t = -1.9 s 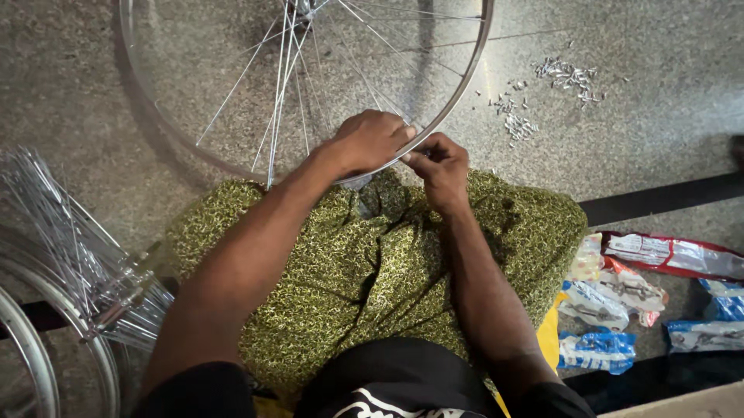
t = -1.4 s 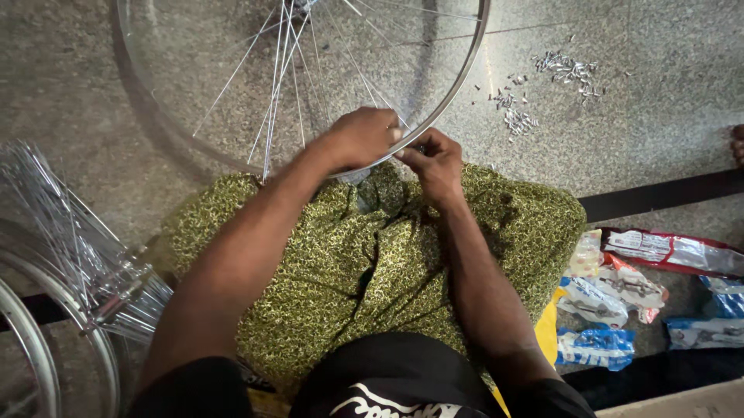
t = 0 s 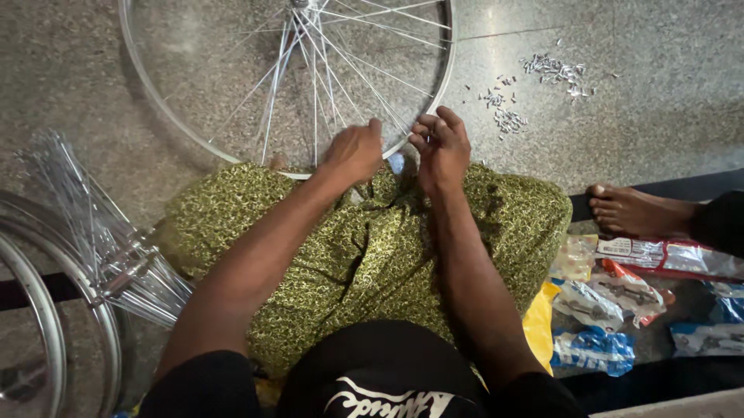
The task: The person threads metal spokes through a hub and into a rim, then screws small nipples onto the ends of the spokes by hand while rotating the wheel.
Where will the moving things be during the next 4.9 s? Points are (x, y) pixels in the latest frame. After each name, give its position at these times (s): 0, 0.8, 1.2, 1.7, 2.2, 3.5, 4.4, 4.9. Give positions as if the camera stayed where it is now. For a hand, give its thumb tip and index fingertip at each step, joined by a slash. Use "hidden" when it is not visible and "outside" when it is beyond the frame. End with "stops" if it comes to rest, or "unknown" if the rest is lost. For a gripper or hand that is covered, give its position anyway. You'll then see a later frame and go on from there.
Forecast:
left hand: (370, 146)/(369, 132) (389, 127)/(385, 137) (389, 127)/(387, 136) (388, 126)/(386, 136) (389, 135)/(387, 136) (386, 128)/(370, 142) (328, 127)/(313, 135) (317, 56)/(308, 34)
right hand: (442, 118)/(436, 107) (402, 151)/(402, 145) (394, 151)/(400, 146) (392, 146)/(400, 141) (392, 147)/(402, 143) (389, 149)/(396, 146) (441, 119)/(435, 112) (405, 131)/(407, 130)

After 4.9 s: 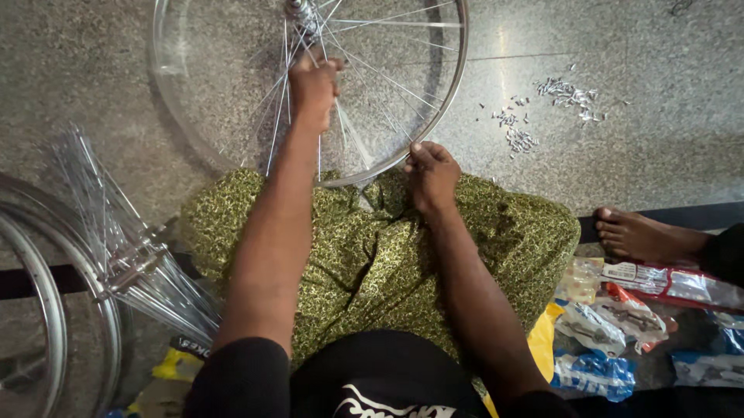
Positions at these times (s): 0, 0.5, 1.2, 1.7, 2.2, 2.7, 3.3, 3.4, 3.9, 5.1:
silver spoked bicycle wheel: (306, 30) (305, 44) (309, 44) (305, 51) (304, 51) (307, 46) (306, 35) (309, 31) (304, 37) (303, 34)
left hand: (332, 71)/(325, 49) (358, 122)/(356, 124) (392, 144)/(384, 141) (396, 140)/(384, 136) (396, 141)/(385, 136) (397, 140)/(387, 139) (399, 150)/(388, 154) (399, 148)/(387, 157) (405, 162)/(400, 164) (391, 156)/(378, 173)
right hand: (416, 147)/(418, 147) (426, 142)/(424, 134) (405, 173)/(406, 166) (397, 172)/(401, 169) (397, 171)/(401, 169) (399, 170)/(412, 166) (399, 170)/(412, 167) (400, 169)/(412, 166) (403, 168)/(412, 164) (449, 155)/(439, 146)

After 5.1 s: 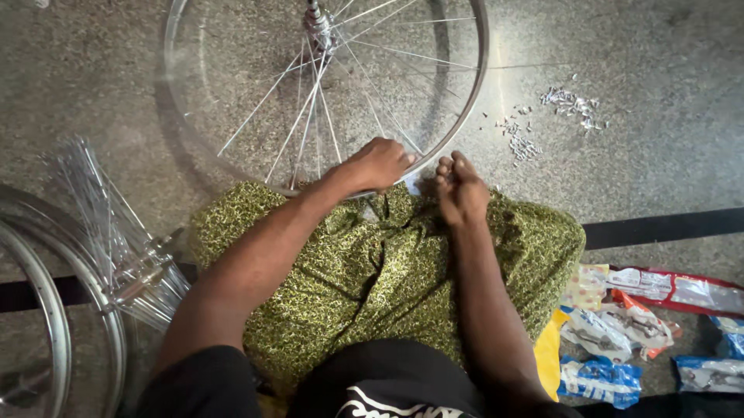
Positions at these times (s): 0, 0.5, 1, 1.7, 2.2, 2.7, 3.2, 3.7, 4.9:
silver spoked bicycle wheel: (322, 41) (321, 46) (321, 45) (312, 43) (312, 45) (312, 52) (315, 52) (315, 41) (319, 45)
left hand: (405, 160)/(391, 177) (355, 161)/(353, 155) (390, 159)/(388, 162) (400, 146)/(400, 153) (404, 150)/(403, 156) (403, 148)/(404, 157) (405, 152)/(395, 161) (406, 163)/(403, 170) (404, 155)/(390, 169)
right hand: (461, 160)/(451, 150) (435, 159)/(428, 155) (432, 157)/(424, 156) (416, 173)/(416, 166) (415, 167)/(420, 166) (410, 171)/(417, 169) (407, 173)/(416, 169) (407, 178)/(412, 173) (402, 177)/(414, 175)

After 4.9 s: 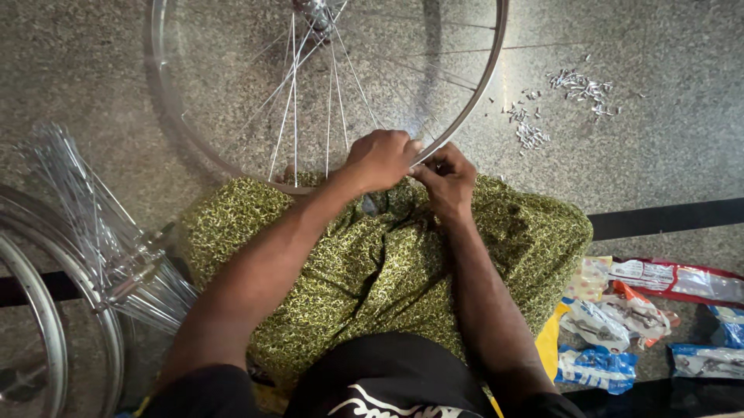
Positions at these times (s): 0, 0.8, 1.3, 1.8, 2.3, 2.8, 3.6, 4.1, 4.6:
left hand: (411, 144)/(396, 159) (413, 150)/(410, 155) (397, 155)/(396, 158) (349, 154)/(347, 146) (386, 60)/(354, 45) (357, 59)/(358, 64) (391, 162)/(384, 159) (411, 136)/(401, 128) (409, 139)/(399, 127)
right hand: (409, 168)/(421, 166) (405, 173)/(416, 167) (410, 171)/(412, 171) (379, 142)/(394, 136) (562, 15)/(492, 25) (426, 108)/(422, 100) (453, 155)/(447, 142) (429, 174)/(427, 166) (416, 165)/(417, 169)

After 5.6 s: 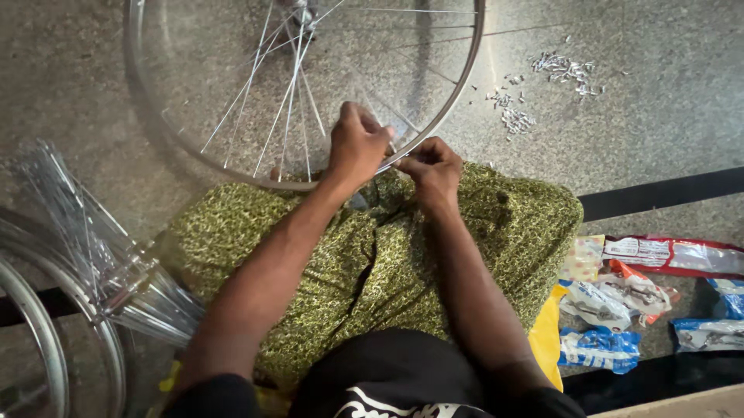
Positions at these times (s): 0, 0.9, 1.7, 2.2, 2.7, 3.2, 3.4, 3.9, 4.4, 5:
left hand: (390, 128)/(370, 118) (399, 134)/(380, 155) (388, 149)/(380, 163) (369, 169)/(363, 176) (348, 161)/(350, 160) (365, 156)/(361, 160) (375, 154)/(374, 148) (394, 140)/(398, 145) (407, 136)/(405, 145) (407, 136)/(403, 144)
right hand: (400, 161)/(410, 158) (403, 157)/(409, 153) (444, 153)/(437, 142) (450, 142)/(444, 138) (420, 144)/(417, 145) (419, 143)/(416, 146) (419, 143)/(415, 147) (418, 166)/(416, 157) (408, 158)/(413, 158) (412, 157)/(415, 156)

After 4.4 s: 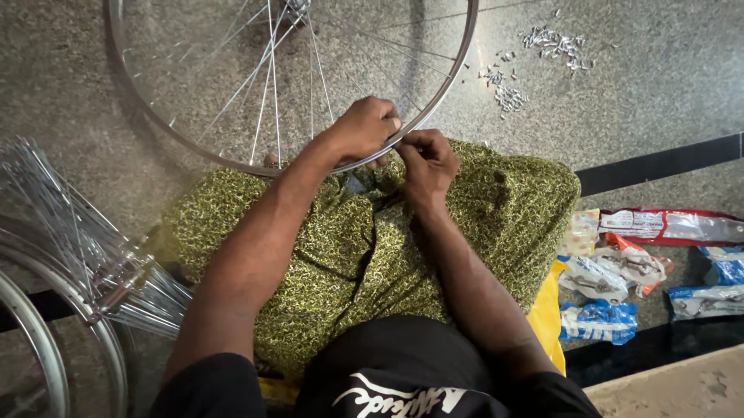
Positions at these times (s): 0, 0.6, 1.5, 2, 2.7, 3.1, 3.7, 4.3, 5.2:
left hand: (400, 121)/(399, 130) (400, 122)/(397, 130) (397, 126)/(387, 138) (399, 131)/(396, 136) (397, 123)/(378, 144) (386, 144)/(376, 158) (337, 64)/(329, 75) (334, 73)/(327, 72) (325, 44)/(321, 60)
right hand: (402, 143)/(407, 143) (406, 143)/(409, 142) (402, 149)/(407, 145) (399, 149)/(406, 147) (401, 149)/(405, 147) (401, 159)/(401, 162) (336, 17)/(326, 10) outside (404, 8)/(400, 17)

